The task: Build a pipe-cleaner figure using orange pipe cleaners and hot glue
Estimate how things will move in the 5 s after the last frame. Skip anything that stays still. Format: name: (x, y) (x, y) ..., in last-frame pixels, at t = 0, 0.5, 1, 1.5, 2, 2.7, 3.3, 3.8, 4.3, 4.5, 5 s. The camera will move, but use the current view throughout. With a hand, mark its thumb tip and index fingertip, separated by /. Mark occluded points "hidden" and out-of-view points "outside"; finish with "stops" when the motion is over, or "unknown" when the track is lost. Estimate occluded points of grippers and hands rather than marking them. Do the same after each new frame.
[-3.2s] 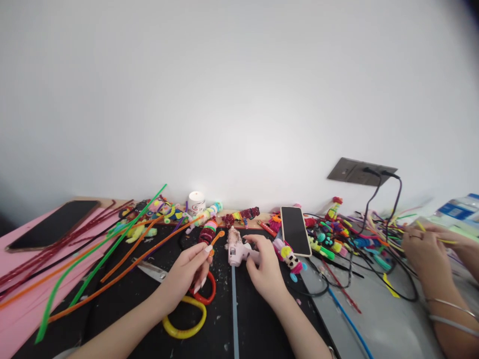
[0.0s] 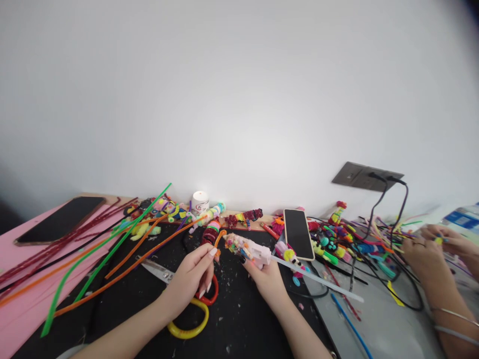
pale pink hot glue gun: (251, 249) (243, 247) (241, 241) stops
short coiled orange pipe cleaner: (218, 242) (217, 243) (226, 267) (228, 273) (228, 275) (229, 276) stops
left hand: (217, 249)/(217, 263) (215, 250)/(213, 267) (223, 269)/(213, 288) (225, 274)/(214, 290) (225, 276)/(215, 292) (225, 278)/(215, 292) stops
right hand: (243, 259)/(239, 247) (252, 260)/(250, 240) (243, 261)/(233, 254) (238, 276)/(234, 266) (237, 281)/(234, 272) (236, 281)/(236, 274) stops

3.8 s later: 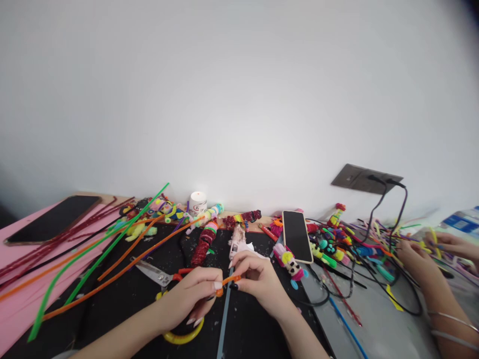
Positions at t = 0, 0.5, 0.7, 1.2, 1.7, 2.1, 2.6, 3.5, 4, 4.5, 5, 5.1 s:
short coiled orange pipe cleaner: (227, 280) (227, 281) (227, 282) (226, 282) (226, 283) (226, 283) (226, 284) (219, 250) (222, 250) (227, 263) (228, 266) (226, 271)
left hand: (222, 282)/(213, 297) (223, 283)/(214, 297) (223, 283)/(213, 298) (223, 284)/(214, 298) (223, 285)/(214, 299) (223, 286)/(215, 300) (224, 285)/(214, 298) (215, 255)/(207, 274) (221, 259)/(220, 275) (226, 271)/(216, 296) (217, 264)/(222, 250) (216, 267)/(225, 249)
right hand: (231, 286)/(233, 280) (230, 286)/(234, 280) (231, 286)/(234, 280) (231, 286)/(234, 281) (230, 287)/(234, 281) (230, 286)/(234, 281) (230, 286)/(235, 281) (247, 255)/(250, 265) (235, 267)/(236, 260) (229, 277)/(229, 279) (230, 280)/(229, 277) (227, 287)/(228, 284)

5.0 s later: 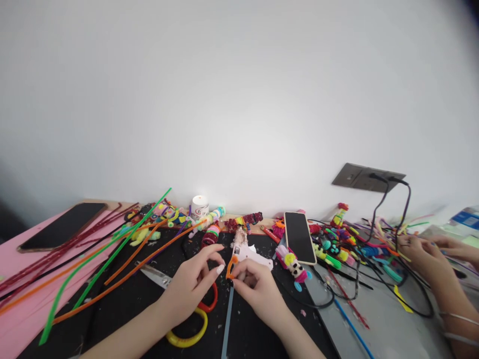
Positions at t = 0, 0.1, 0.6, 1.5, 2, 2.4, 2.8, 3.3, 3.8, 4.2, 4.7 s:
short coiled orange pipe cleaner: (230, 268) (228, 273) (228, 279) (227, 278) (226, 281) (227, 284) (226, 286) (226, 283) (225, 281) (225, 276) (226, 275)
left hand: (219, 267)/(224, 253) (218, 270)/(227, 251) (218, 278)/(232, 270) (219, 283)/(224, 271) (222, 282)/(214, 281) (222, 283)/(214, 288) (223, 284)/(215, 292) (221, 283)/(214, 289) (220, 281)/(214, 286) (220, 280)/(220, 275) (219, 276)/(221, 278)
right hand: (232, 283)/(231, 280) (229, 290)/(230, 287) (230, 300)/(233, 293) (234, 292)/(236, 290) (236, 274)/(237, 281) (235, 273)/(237, 280) (234, 272)/(237, 283) (234, 270)/(234, 277) (235, 275)/(234, 272) (236, 270)/(235, 267) (236, 269)/(233, 269)

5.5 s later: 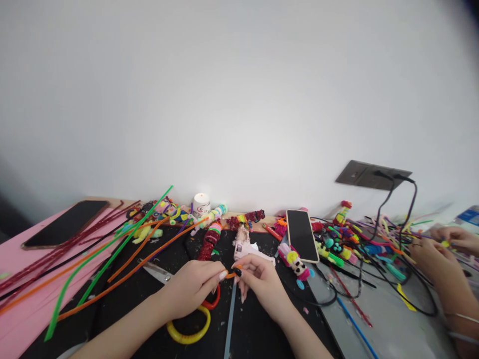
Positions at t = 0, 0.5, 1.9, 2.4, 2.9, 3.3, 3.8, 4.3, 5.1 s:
short coiled orange pipe cleaner: (231, 275) (234, 280) (233, 270) (237, 259) (246, 249) (247, 230) (224, 209) (216, 219) (216, 229)
dark red pipe-cleaner figure with pink and green stripes: (210, 241) (210, 241) (210, 241) (211, 236) (212, 230) (210, 232) (201, 233) (204, 237) (209, 244)
left hand: (223, 272)/(217, 288) (228, 287)/(216, 304) (222, 260)/(224, 279) (210, 244)/(206, 232) (208, 238)/(202, 223) (210, 241)/(204, 221) (212, 244)/(201, 217) unknown
right hand: (235, 270)/(235, 269) (233, 276)/(234, 276) (239, 268)/(241, 267) (244, 259)/(244, 259) (251, 252)/(252, 251) (253, 236)/(253, 231) (233, 212)/(232, 211) (226, 221)/(227, 222) (228, 228)/(227, 230)

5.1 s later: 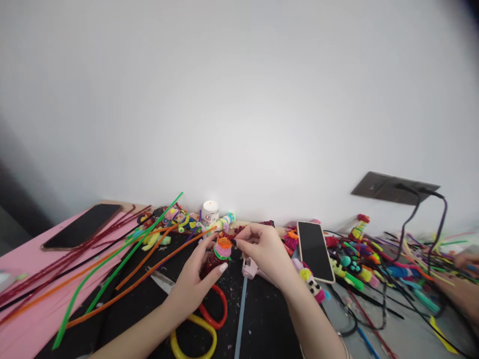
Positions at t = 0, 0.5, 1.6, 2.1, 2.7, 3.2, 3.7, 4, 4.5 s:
short coiled orange pipe cleaner: (226, 241) (231, 243) (231, 236) (228, 243) (230, 244) (226, 260) (226, 260) (201, 237) (185, 220)
dark red pipe-cleaner figure with pink and green stripes: (218, 257) (221, 260) (215, 256) (221, 261) (217, 267) (219, 279) (219, 279) (220, 268) (217, 253)
left hand: (222, 262)/(218, 234) (224, 266)/(221, 237) (220, 254)/(213, 230) (225, 268)/(220, 239) (219, 256)/(214, 230) (222, 262)/(220, 279) (221, 259)/(222, 273) (197, 236)/(197, 249) (182, 224)/(182, 237)
right hand: (238, 242)/(237, 244) (244, 235)/(242, 235) (245, 236)/(242, 234) (241, 245)/(238, 243) (245, 244)/(240, 243) (234, 256)/(227, 253) (227, 248)/(230, 255) (222, 274)/(223, 281) (202, 275)/(208, 257)

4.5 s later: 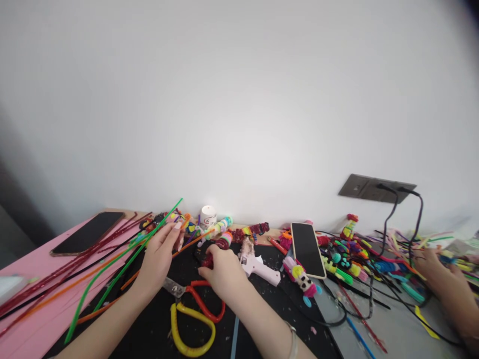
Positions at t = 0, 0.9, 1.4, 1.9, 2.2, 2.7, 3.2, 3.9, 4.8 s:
short coiled orange pipe cleaner: (186, 221) (166, 212) (210, 247) (216, 253) (218, 254) (218, 255) (218, 255) (214, 252) (214, 257)
scissors with yellow and red handles: (182, 293) (221, 270) (240, 277) (234, 280) (231, 282) (230, 282) (230, 281) (226, 283) (227, 287)
left hand: (182, 225)/(183, 237) (165, 217)/(163, 234) (202, 249)/(202, 268) (210, 252)/(208, 272) (212, 254)/(209, 273) (212, 255)/(208, 275) (211, 255)/(211, 271) (209, 260)/(209, 265) (209, 265)/(203, 277)
right hand: (201, 272)/(207, 256) (216, 290)/(226, 291) (235, 292)/(234, 304) unknown

